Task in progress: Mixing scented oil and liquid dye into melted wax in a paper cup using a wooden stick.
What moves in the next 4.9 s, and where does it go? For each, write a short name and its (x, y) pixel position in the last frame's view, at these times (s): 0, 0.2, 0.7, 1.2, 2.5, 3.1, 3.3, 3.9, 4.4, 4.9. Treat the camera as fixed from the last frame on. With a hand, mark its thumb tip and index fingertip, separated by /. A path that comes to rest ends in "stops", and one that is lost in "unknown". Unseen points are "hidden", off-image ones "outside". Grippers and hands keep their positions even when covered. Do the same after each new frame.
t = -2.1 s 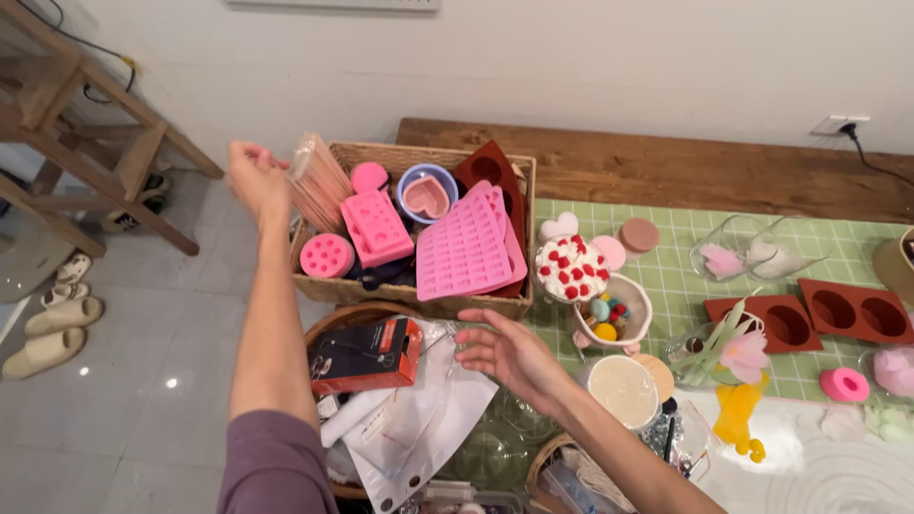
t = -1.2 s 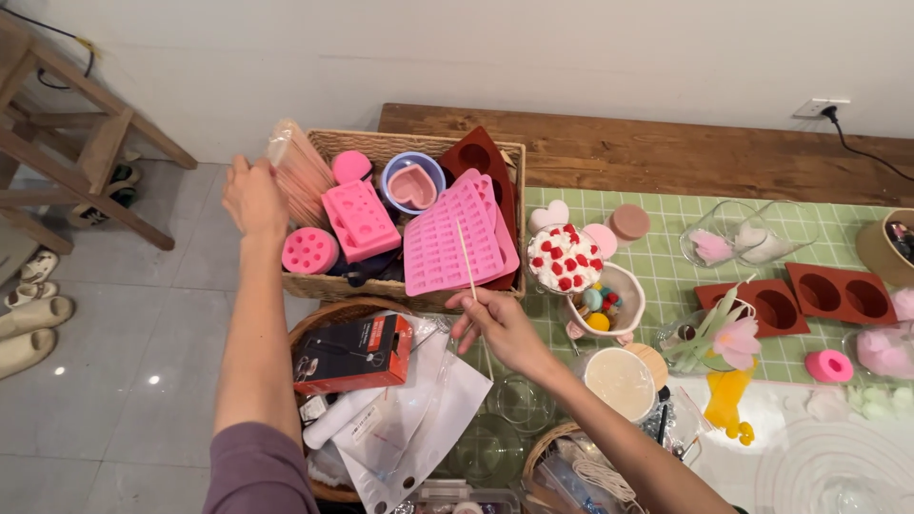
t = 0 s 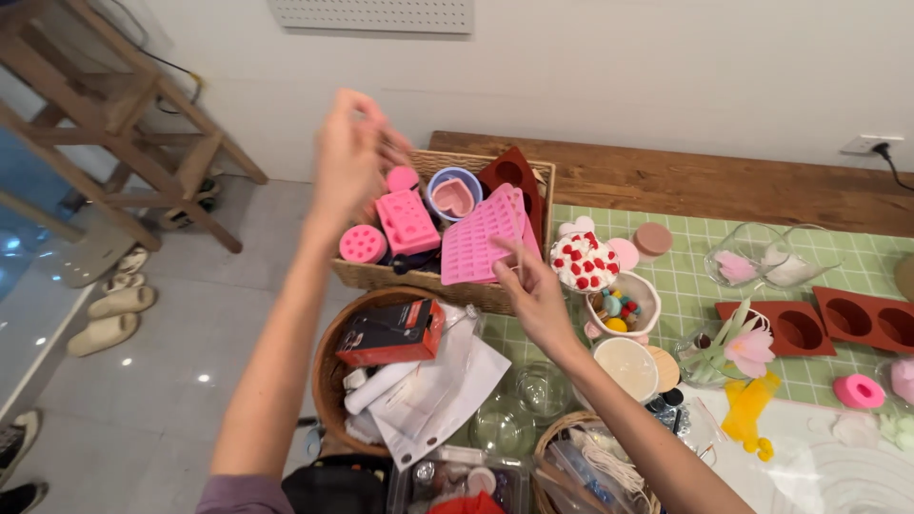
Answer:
thin wooden stick: (520, 254) (551, 284) (744, 440) outside outside outside outside outside outside outside
thin wooden stick: (429, 238) (485, 275) (733, 433) outside outside stops
left hand: (374, 118)/(376, 116) (507, 207)/(507, 212) (737, 406)/(728, 402) outside outside outside outside outside outside outside
right hand: (497, 267)/(493, 242) (526, 297)/(520, 282) (714, 435)/(685, 439) outside outside outside outside outside outside outside

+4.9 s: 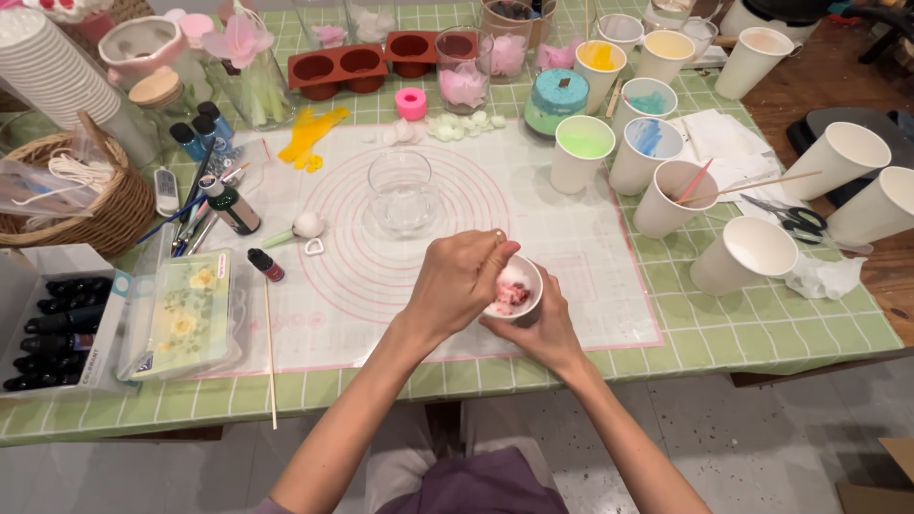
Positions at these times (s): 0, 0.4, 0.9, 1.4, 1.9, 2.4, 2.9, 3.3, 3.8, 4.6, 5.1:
left hand: (511, 248)/(513, 250) (527, 258)/(517, 269) (514, 240)/(506, 252) (513, 238)/(513, 246) (522, 242)/(523, 249) (525, 242)/(529, 249) (536, 250)/(530, 267) (513, 222)/(501, 244) (520, 230)/(516, 241) (503, 231)/(498, 247) (497, 235)/(494, 251)

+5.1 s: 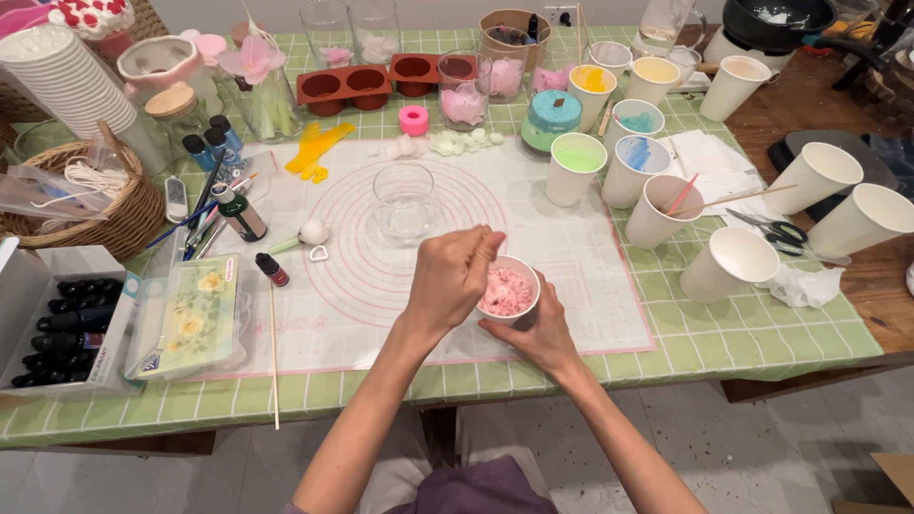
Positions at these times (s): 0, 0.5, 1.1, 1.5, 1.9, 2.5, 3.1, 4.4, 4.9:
thin wooden stick: (491, 266) (485, 262) (503, 273) (487, 258) (493, 268) (485, 244) hidden (561, 240) (572, 253)
paper cup of pink-dyed wax: (508, 294) (507, 293) (510, 295) (507, 293) (506, 292) (505, 293) (508, 296) (563, 274) (572, 278)
left hand: (496, 235)/(494, 251) (491, 238)/(493, 250) (505, 248)/(500, 262) (491, 231)/(490, 252) (483, 228)/(485, 261) (487, 202)/(482, 232) (515, 229)/(501, 252) (537, 258)/(549, 216) (605, 189)/(556, 118)
right hand: (483, 325)/(514, 268) (484, 325)/(515, 267) (483, 327)/(514, 267) (483, 325)/(514, 268) (483, 324)/(512, 268) (483, 324)/(511, 268) (482, 325)/(513, 269) (534, 291)/(570, 245) (545, 296)/(582, 254)

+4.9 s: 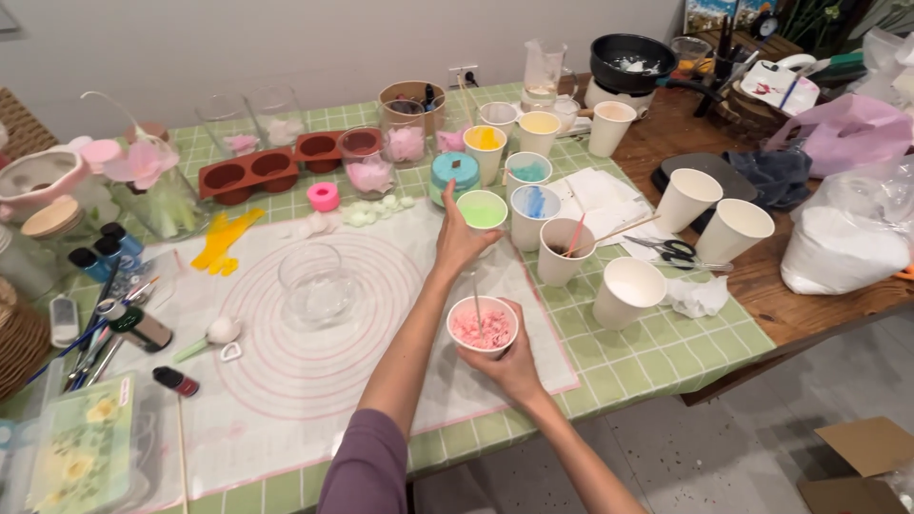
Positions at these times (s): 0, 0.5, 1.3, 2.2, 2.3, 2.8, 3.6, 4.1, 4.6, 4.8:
thin wooden stick: (477, 304) (466, 333) (444, 302) (400, 353) (399, 344) (410, 333) (391, 309) (389, 318) (386, 286) (380, 295)
paper cup of pink-dyed wax: (483, 328) (475, 340) (459, 330) (422, 356) (427, 356) (417, 359) (412, 335) (425, 343) (413, 304) (411, 309)
paper cup of green wax: (480, 221) (553, 286) (566, 307) stops
left hand: (505, 235)/(448, 177) (542, 304)/(565, 245) (415, 266)/(457, 263) (402, 338)/(407, 340) (408, 321)/(404, 328) (416, 296)/(407, 313) (403, 266)/(398, 278) (402, 295)/(406, 299) (391, 270)/(389, 281) (383, 263)/(385, 275)
right hand: (459, 351)/(488, 303) (456, 368)/(476, 311) (433, 358)/(460, 308) (400, 394)/(409, 331) (405, 392)/(414, 328) (402, 395)/(413, 336) (393, 369)/(407, 310) (408, 379)/(410, 319) (393, 332)/(407, 268) (407, 344)/(397, 280)

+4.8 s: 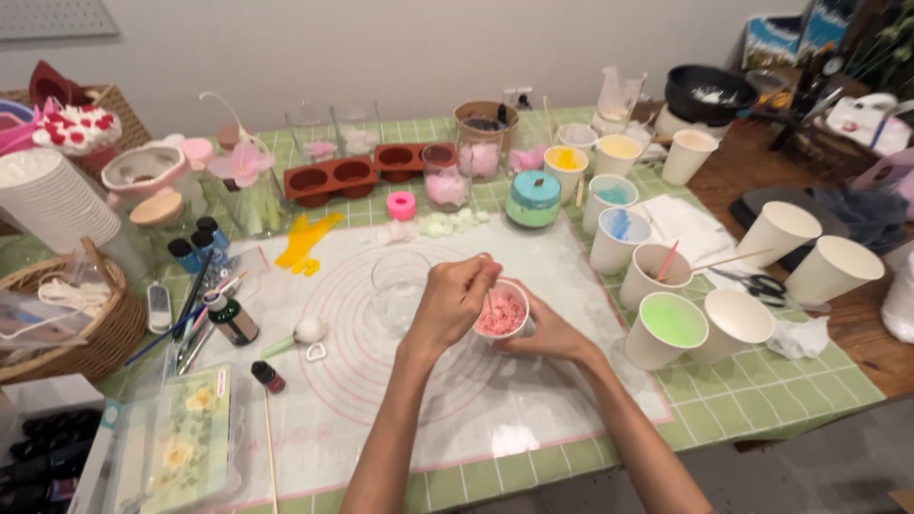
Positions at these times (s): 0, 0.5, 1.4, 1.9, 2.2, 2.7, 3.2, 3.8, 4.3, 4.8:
thin wooden stick: (490, 296) (488, 295) (467, 285) (454, 278) (469, 293) (493, 316) (493, 314) (501, 325) (528, 332) (524, 333)
paper cup of pink-dyed wax: (501, 313) (505, 317) (435, 333) (480, 323) (495, 333) (507, 349) (507, 355) (510, 360) (522, 361) (525, 367)
left hand: (495, 263)/(491, 276) (481, 268)/(480, 277) (414, 273)/(422, 263) (461, 260)/(463, 264) (485, 271)/(481, 283) (498, 288)/(492, 297) (505, 291)/(508, 299) (509, 296)/(495, 313) (541, 326)/(535, 339) (546, 327)/(540, 334)
right hand: (497, 347)/(487, 282) (486, 351)/(493, 292) (422, 367)/(413, 313) (461, 362)/(466, 301) (474, 372)/(482, 301) (482, 386)/(490, 320) (482, 392)/(493, 326) (482, 395)/(496, 328) (486, 391)/(499, 326) (490, 395)/(495, 339)

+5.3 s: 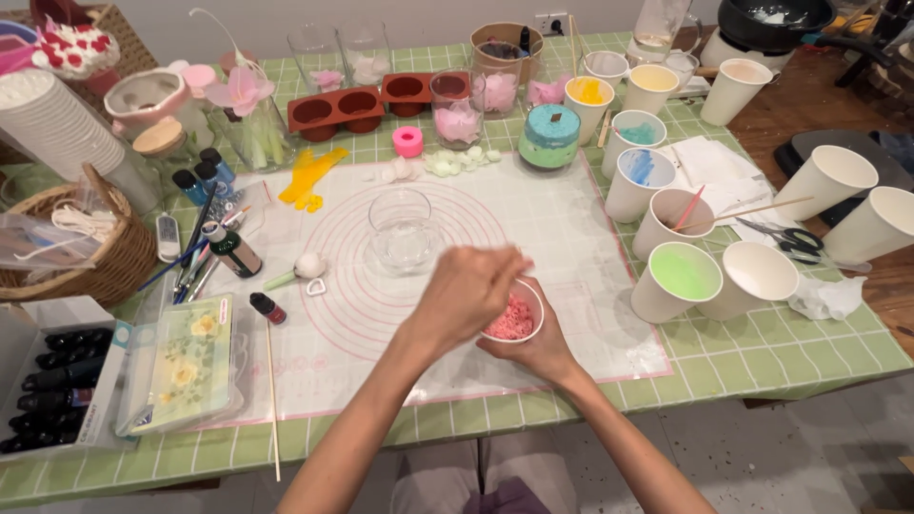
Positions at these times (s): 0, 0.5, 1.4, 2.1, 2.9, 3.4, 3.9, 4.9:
thin wooden stick: (515, 284) (512, 285) (516, 257) (511, 260) (506, 263) (482, 276) (512, 267) hidden
paper cup of pink-dyed wax: (513, 314) (516, 315) (506, 300) (503, 292) (513, 287) (517, 290) (526, 293) (529, 298)
left hand: (524, 252)/(510, 265) (527, 267)/(518, 271) (531, 241)/(520, 252) (505, 227)/(490, 247) (505, 236)/(503, 250) (488, 262)/(477, 275) (527, 263)/(521, 271) (536, 251)/(525, 259)
right hand: (480, 345)/(500, 280) (488, 347)/(517, 280) (472, 329)/(502, 267) (471, 323)/(499, 263) (481, 313)/(516, 251) (489, 316)/(514, 261) (490, 321)/(523, 261) (492, 324)/(522, 261)

